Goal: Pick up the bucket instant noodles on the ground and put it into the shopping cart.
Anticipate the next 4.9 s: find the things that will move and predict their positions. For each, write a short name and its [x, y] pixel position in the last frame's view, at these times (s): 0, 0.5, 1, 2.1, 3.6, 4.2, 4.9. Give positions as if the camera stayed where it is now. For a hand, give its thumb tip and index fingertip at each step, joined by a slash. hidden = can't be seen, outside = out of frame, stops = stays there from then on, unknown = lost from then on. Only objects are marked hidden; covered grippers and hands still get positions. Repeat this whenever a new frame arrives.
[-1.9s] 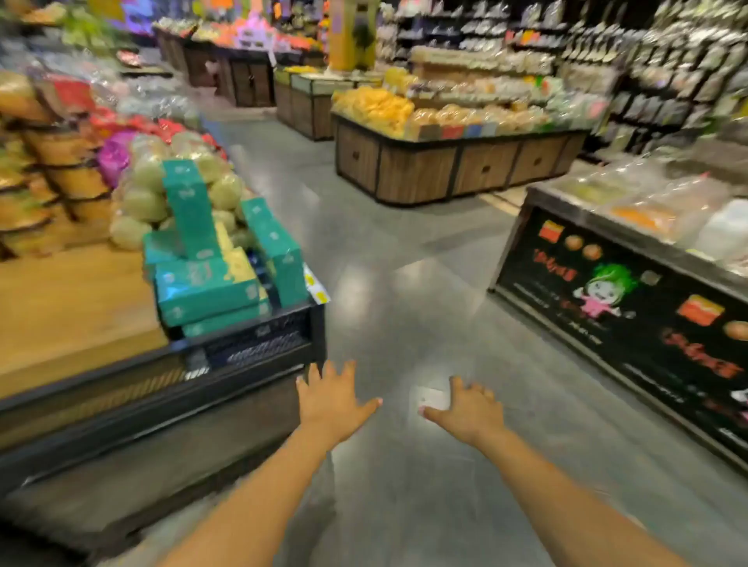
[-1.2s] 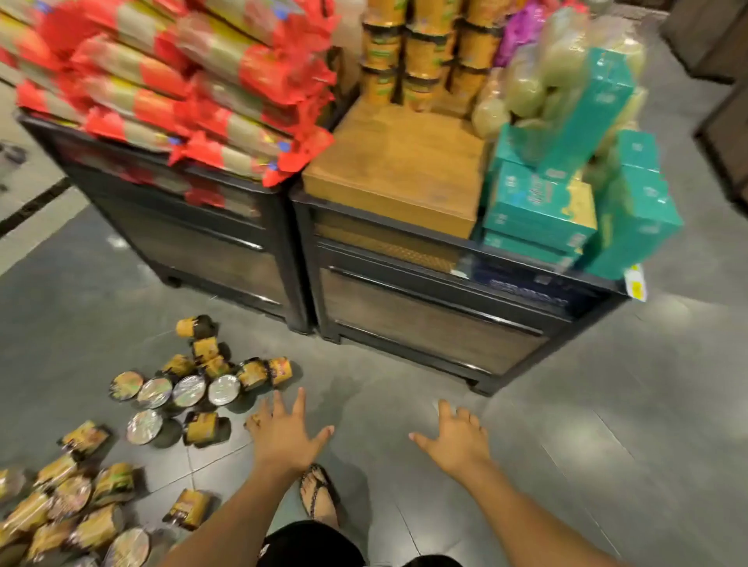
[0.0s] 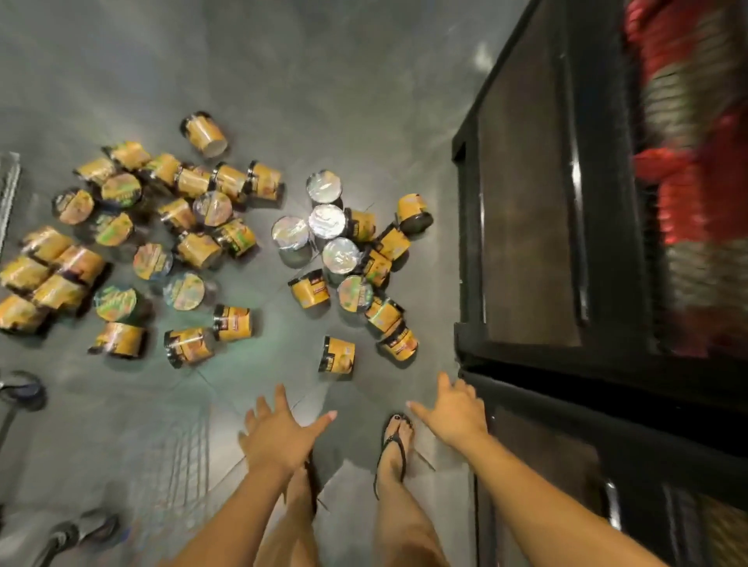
yellow instant noodle bucket with black lid: [338, 355] [338, 355] [341, 360] [357, 382] [288, 450] outside hidden
yellow instant noodle bucket with black lid: [399, 343] [399, 343] [392, 343] [407, 361] [356, 429] [34, 515] hidden
left hand: [332, 408]/[277, 380] [346, 361]/[306, 344] [351, 358]/[330, 337] [366, 388]/[360, 353] [312, 468]/[277, 422] outside unknown
right hand: [407, 397]/[441, 374] [378, 344]/[412, 319] [371, 351]/[400, 317] [392, 376]/[421, 342] [339, 458]/[351, 404] outside unknown

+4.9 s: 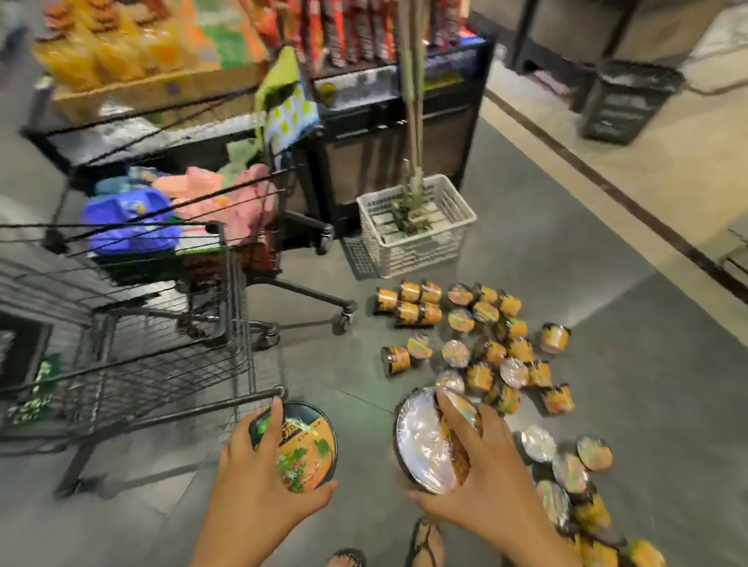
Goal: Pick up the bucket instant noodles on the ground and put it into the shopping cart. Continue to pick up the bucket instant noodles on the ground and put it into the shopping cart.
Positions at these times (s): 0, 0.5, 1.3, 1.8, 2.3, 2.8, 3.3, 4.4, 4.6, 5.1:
yellow instant noodle bucket with black lid: [294, 447] [143, 496] outside [38, 319] [74, 382] [72, 377] [72, 377] hidden hidden hidden
yellow instant noodle bucket with black lid: [436, 441] [306, 378] [106, 274] [84, 276] [88, 331] [86, 328] [86, 328] hidden hidden hidden
left hand: [338, 486]/[271, 390] [213, 484]/[79, 472] [23, 307]/outside [58, 290]/outside [85, 357]/[42, 403] [80, 346]/[51, 382] [98, 315]/[58, 324] [442, 427]/[424, 368] [481, 463]/[475, 398] [540, 522]/[538, 466]
right hand: [410, 501]/[436, 392] [303, 432]/[286, 332] [93, 306]/[93, 250] [77, 290]/[76, 264] [88, 350]/[82, 322] [88, 331]/[82, 301] [120, 314]/[139, 275] [495, 459]/[556, 465] [540, 513]/[605, 537] outside

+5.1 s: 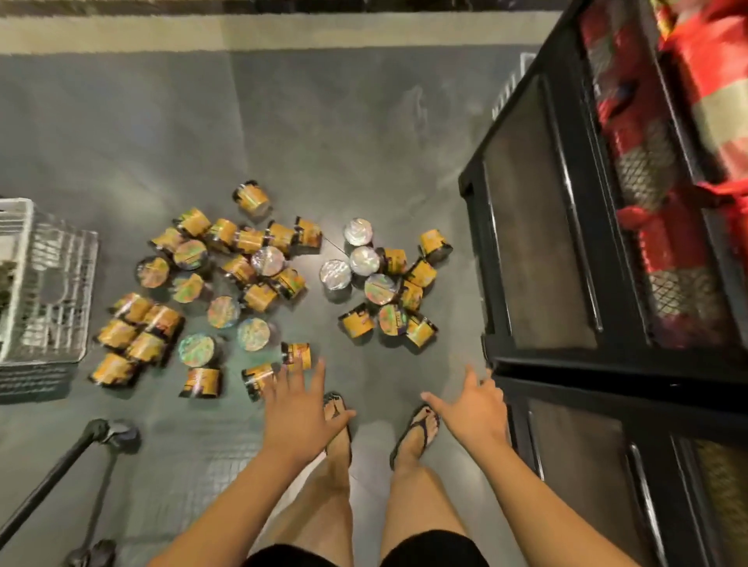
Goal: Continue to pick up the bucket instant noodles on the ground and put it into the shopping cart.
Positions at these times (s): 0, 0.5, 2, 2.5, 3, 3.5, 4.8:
yellow instant noodle bucket with black lid: [393, 319] [393, 319] [389, 325] [393, 308] [391, 343] [376, 365] [239, 464]
yellow instant noodle bucket with black lid: [420, 331] [420, 331] [423, 333] [425, 314] [421, 349] [418, 367] [387, 378]
left hand: [357, 407]/[319, 360] [388, 359]/[370, 320] [400, 344]/[394, 311] [405, 322]/[391, 288] [404, 355]/[389, 324] [391, 380]/[372, 346] [324, 469]/[190, 410]
right hand: [422, 390]/[471, 365] [425, 346]/[458, 338] [411, 347]/[437, 316] [414, 328]/[434, 298] [407, 362]/[429, 333] [404, 385]/[425, 350] [366, 453]/[405, 297]

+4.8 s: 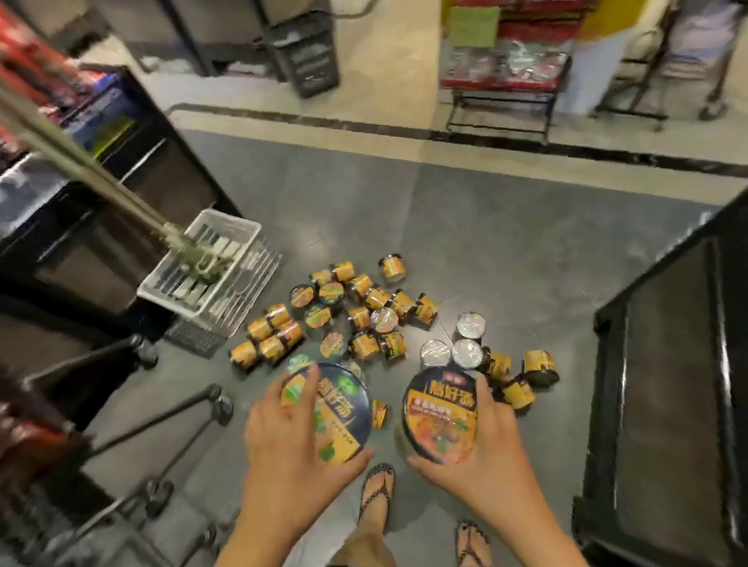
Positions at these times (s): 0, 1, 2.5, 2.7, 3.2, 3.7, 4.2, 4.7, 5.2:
yellow instant noodle bucket with black lid: [326, 413] outside outside outside outside outside outside outside hidden
yellow instant noodle bucket with black lid: [445, 415] outside outside outside outside outside outside outside hidden
left hand: [373, 452]/[315, 365] outside outside outside outside outside outside outside outside/[155, 496]
right hand: [406, 462]/[484, 367] outside/[106, 565] outside outside outside outside outside [28, 559]/[93, 465] outside/[313, 528]

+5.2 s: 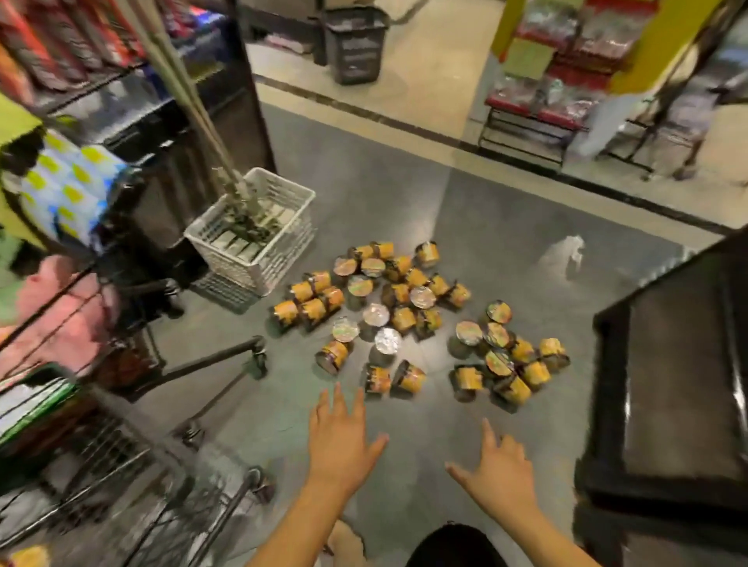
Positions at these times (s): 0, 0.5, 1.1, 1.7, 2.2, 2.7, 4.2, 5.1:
yellow instant noodle bucket with black lid: [467, 379] [467, 379] [467, 379] [467, 379] [470, 378] [478, 388] [478, 382] [479, 410]
yellow instant noodle bucket with black lid: [513, 389] [513, 389] [513, 389] [513, 389] [514, 389] [524, 410] [525, 400] [542, 436]
left hand: [390, 430]/[360, 380] [549, 463]/[504, 401] [518, 389]/[494, 347] [486, 375]/[475, 344] [484, 382]/[476, 351] [494, 393]/[490, 361] [493, 398]/[488, 371] [514, 425]/[497, 388]
right hand: [443, 455]/[489, 414] [600, 487]/[644, 463] [562, 405]/[597, 407] [501, 387]/[520, 363] [502, 396]/[530, 381] [514, 423]/[543, 405] [509, 403]/[541, 390] [524, 436]/[556, 421]

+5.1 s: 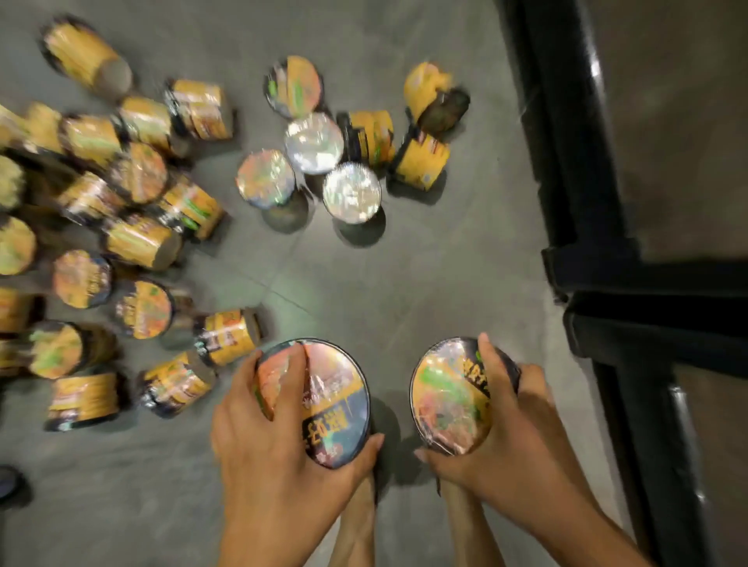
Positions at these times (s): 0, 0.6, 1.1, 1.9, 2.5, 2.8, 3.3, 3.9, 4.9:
yellow instant noodle bucket with black lid: [313, 403] hidden hidden hidden hidden hidden hidden outside hidden
yellow instant noodle bucket with black lid: [463, 395] hidden hidden hidden hidden hidden hidden outside hidden

